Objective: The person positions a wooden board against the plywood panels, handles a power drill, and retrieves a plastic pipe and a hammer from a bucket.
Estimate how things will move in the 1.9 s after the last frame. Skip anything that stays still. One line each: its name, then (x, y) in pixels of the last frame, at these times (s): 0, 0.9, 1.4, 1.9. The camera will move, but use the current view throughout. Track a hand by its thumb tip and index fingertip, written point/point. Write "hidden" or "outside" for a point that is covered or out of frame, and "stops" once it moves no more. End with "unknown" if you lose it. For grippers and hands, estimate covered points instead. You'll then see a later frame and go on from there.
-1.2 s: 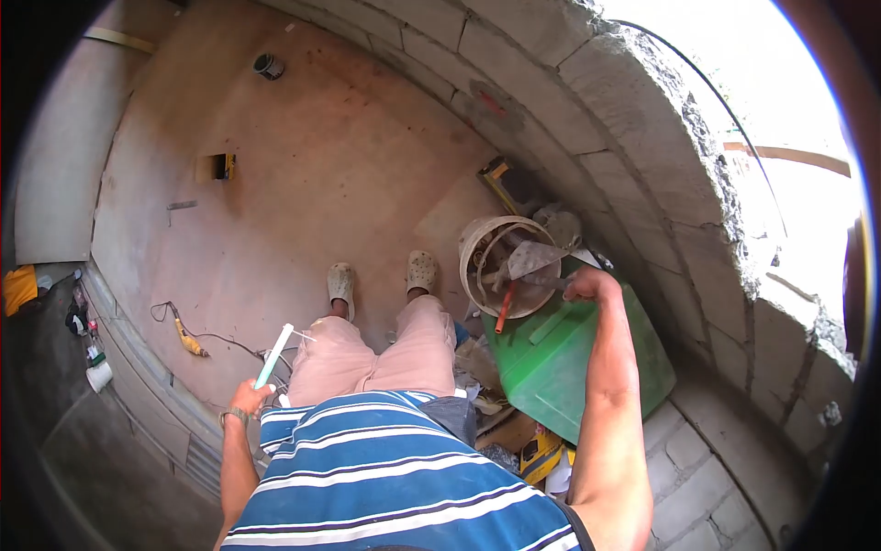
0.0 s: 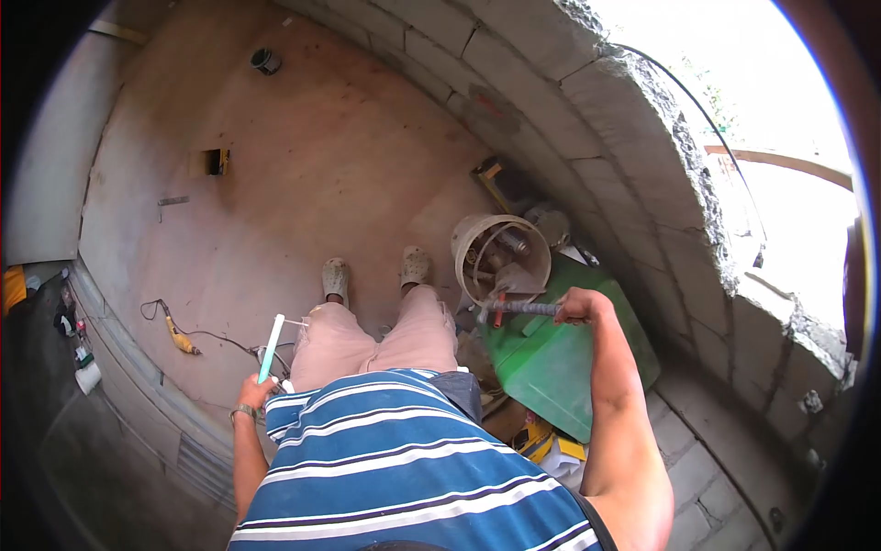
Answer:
green and white plastic pipe: (271, 350) (158, 286) (138, 231) (125, 191)
hammer with dark grey handle: (523, 309) (404, 295) (308, 126) (277, 37)
left hand: (274, 379)/(269, 384) (164, 306)/(170, 316) (140, 247)/(146, 258) (121, 205)/(126, 214)
right hand: (557, 323)/(564, 322) (416, 308)/(429, 300) (313, 126)/(328, 132) (283, 38)/(295, 36)

